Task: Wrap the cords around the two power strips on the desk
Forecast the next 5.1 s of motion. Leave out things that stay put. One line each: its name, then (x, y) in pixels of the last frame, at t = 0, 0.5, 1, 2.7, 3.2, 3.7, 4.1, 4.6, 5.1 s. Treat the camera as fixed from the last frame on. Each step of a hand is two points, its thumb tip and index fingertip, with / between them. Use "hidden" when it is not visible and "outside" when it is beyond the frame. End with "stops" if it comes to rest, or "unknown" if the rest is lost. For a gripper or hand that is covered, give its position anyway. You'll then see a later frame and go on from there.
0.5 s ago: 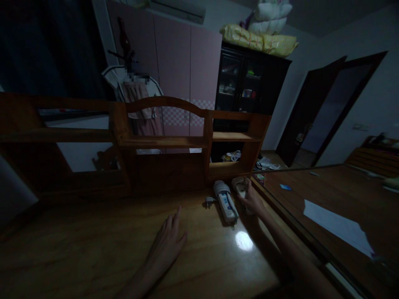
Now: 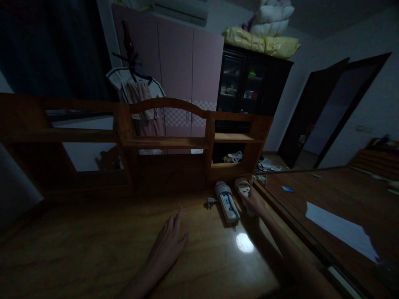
right hand: (244, 192)/(246, 188) (256, 212)/(256, 204) (242, 197)/(245, 185) (243, 197)/(241, 179) (243, 195)/(237, 184) (244, 198)/(235, 185) (244, 196)/(235, 184) (241, 198)/(235, 185) (240, 196)/(235, 185)

